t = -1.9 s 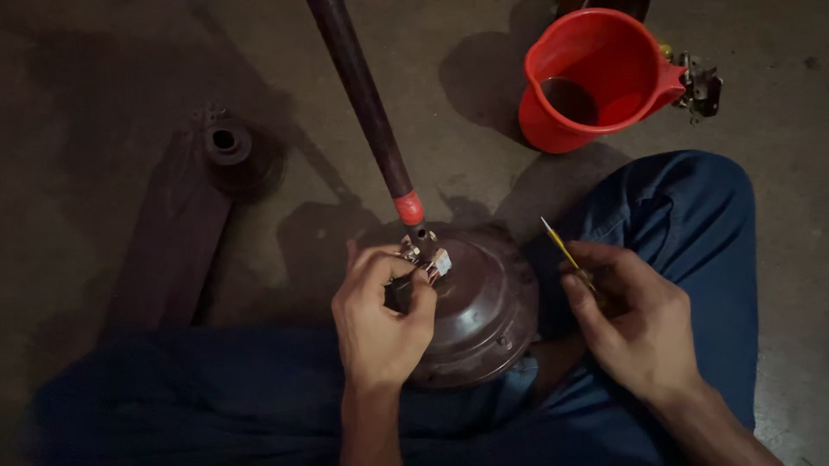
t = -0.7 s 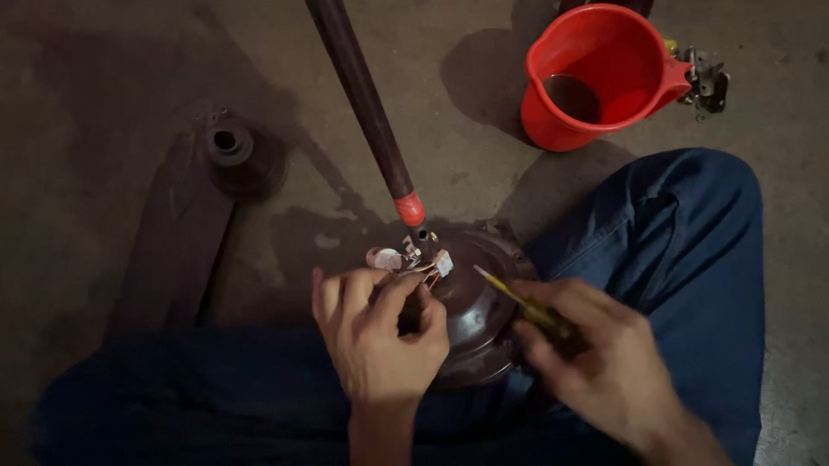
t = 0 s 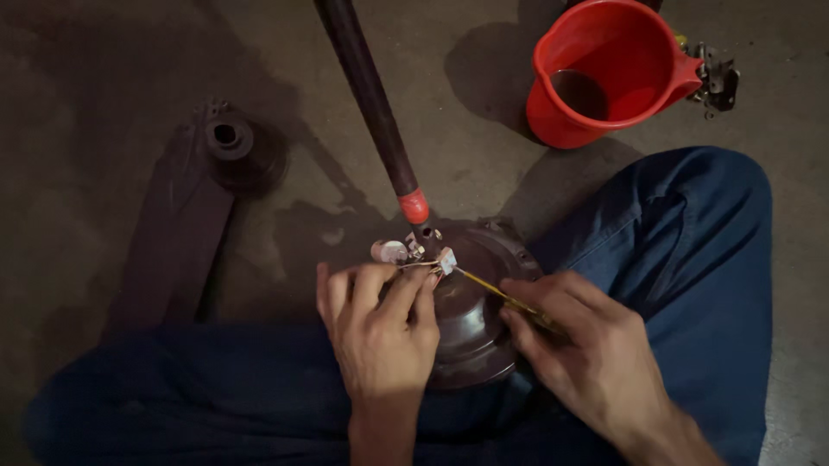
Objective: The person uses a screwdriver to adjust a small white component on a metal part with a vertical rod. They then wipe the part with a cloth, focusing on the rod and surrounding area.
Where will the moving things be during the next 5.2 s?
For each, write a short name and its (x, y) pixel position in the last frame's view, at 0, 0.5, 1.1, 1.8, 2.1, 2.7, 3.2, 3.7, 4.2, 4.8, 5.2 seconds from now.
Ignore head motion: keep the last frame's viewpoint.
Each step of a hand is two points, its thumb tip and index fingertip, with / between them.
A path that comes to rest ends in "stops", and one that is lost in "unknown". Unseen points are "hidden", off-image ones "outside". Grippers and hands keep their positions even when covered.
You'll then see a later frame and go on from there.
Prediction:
yellow screwdriver: (512, 302) (509, 301) (505, 291) (508, 270) (513, 259) (510, 262) (504, 265) (509, 266) stops
right hand: (507, 318)/(505, 283) (505, 318)/(503, 282) (501, 310)/(493, 280) (509, 286)/(499, 261) (508, 275)/(499, 250) (524, 280)/(526, 267) (513, 287)/(505, 244) (515, 283)/(506, 257) (527, 293)/(528, 275) (505, 290)/(492, 258) (510, 288)/(507, 258)

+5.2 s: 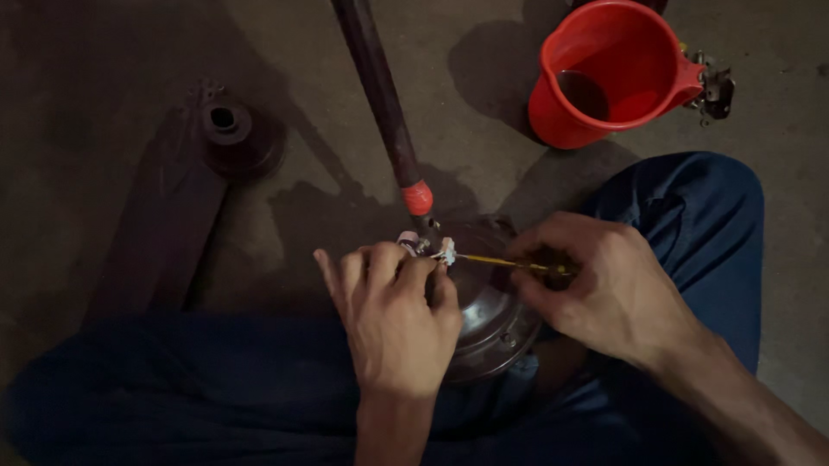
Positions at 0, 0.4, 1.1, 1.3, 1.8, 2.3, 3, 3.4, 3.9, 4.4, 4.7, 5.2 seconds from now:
yellow screwdriver: (516, 265) (519, 268) (488, 225) (480, 234) (485, 240) (484, 241) (549, 253) (523, 267) (513, 317) (509, 308) stops
left hand: (442, 275)/(435, 259) (441, 277)/(433, 267) (440, 277)/(434, 258) (442, 273)/(429, 249) (440, 277)/(428, 275) (442, 275)/(433, 268) (440, 270)/(436, 262) (432, 281)/(417, 265) stops
right hand: (517, 281)/(514, 252) (523, 286)/(518, 255) (470, 245)/(463, 235) (461, 251)/(457, 252) (463, 267)/(455, 259) (459, 266)/(453, 262) (544, 272)/(534, 243) (522, 297)/(502, 246) (518, 342)/(525, 313) (514, 330)/(517, 290) (525, 334)/(517, 297) (517, 323)/(510, 299)

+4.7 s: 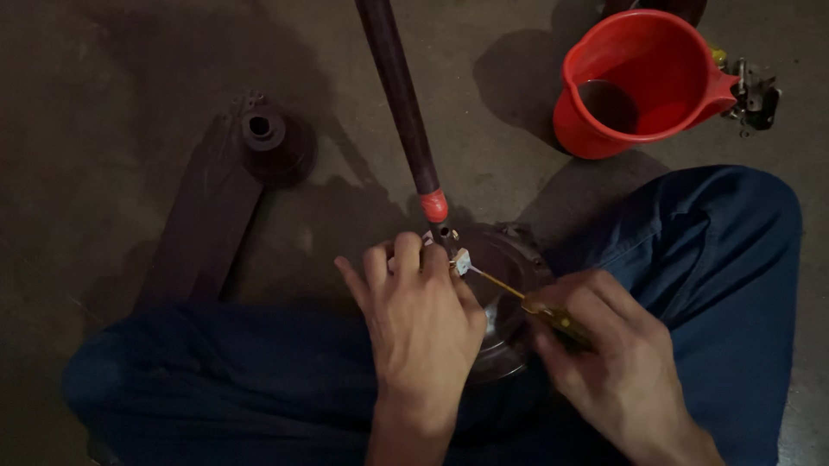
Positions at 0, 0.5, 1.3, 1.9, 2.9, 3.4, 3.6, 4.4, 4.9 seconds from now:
right hand: (541, 336)/(533, 299) (534, 325)/(527, 302) (539, 324)/(530, 301) (540, 323)/(527, 300) (520, 304)/(536, 287) (523, 321)/(530, 287) (510, 314)/(527, 283) (522, 314)/(529, 290) (520, 311)/(539, 296)

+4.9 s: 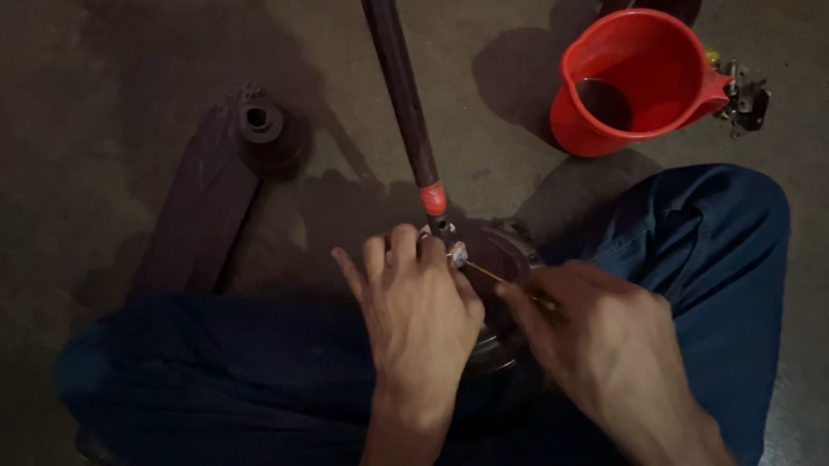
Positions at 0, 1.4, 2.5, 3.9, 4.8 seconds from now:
yellow screwdriver: (518, 290) (522, 291) (562, 291) (518, 300) (511, 300)
left hand: (448, 272)/(434, 254) (448, 273)/(430, 249) (430, 283)/(413, 275) (441, 284)/(428, 276) (443, 286)/(430, 278)
right hand: (517, 305)/(536, 290) (514, 304)/(527, 282) (559, 303)/(569, 280) (517, 313)/(520, 283) (504, 316)/(517, 284)

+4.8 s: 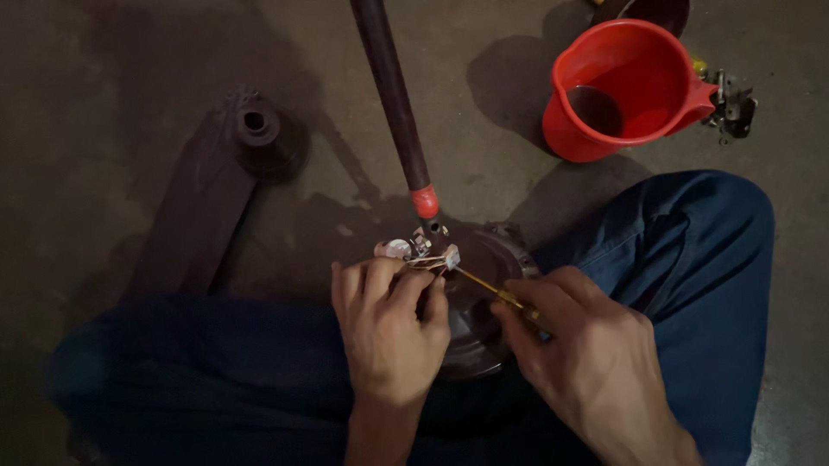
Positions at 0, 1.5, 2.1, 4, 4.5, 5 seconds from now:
yellow screwdriver: (509, 298) (508, 297) (501, 293) hidden outside outside
left hand: (442, 285)/(429, 277) (441, 232)/(440, 210) (442, 231)/(441, 214) (362, 251)/(361, 266) (366, 238)/(363, 236) (316, 248)/(262, 199)

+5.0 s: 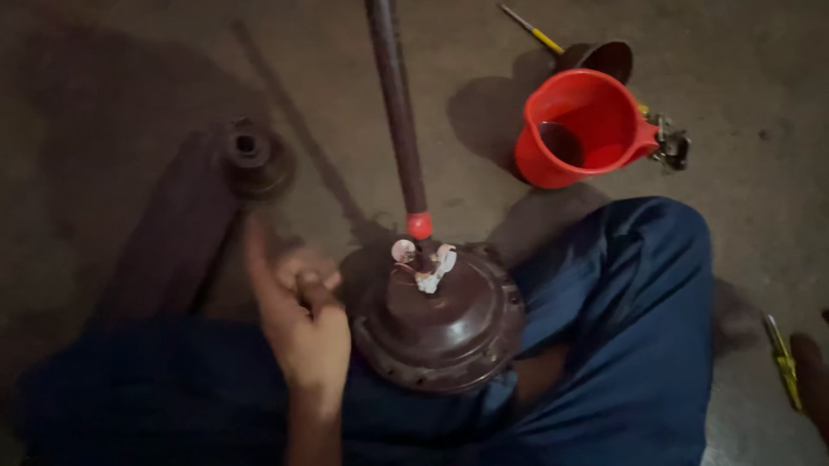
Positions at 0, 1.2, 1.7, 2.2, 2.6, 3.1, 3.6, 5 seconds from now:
yellow screwdriver: (782, 362) (465, 337) (483, 307) (467, 319) (491, 306) (546, 286) (546, 303) hidden
brown ceiling fan motor with rod: (437, 309) (437, 309) (437, 309) (437, 309) (437, 309) (437, 309) (438, 319) (421, 330)
left hand: (314, 275)/(262, 227) (332, 249)/(330, 241) (333, 250)/(334, 241) (335, 249)/(336, 240) (337, 250)/(338, 241) (409, 324)/(404, 294) (434, 348)/(428, 305) (367, 247)/(355, 209)
right hand: (779, 320)/(798, 304) (477, 348)/(477, 318) (507, 318)/(505, 293) (479, 322)/(486, 302) (515, 319)/(515, 294) (562, 295)/(570, 276) (556, 309)/(562, 290) unknown

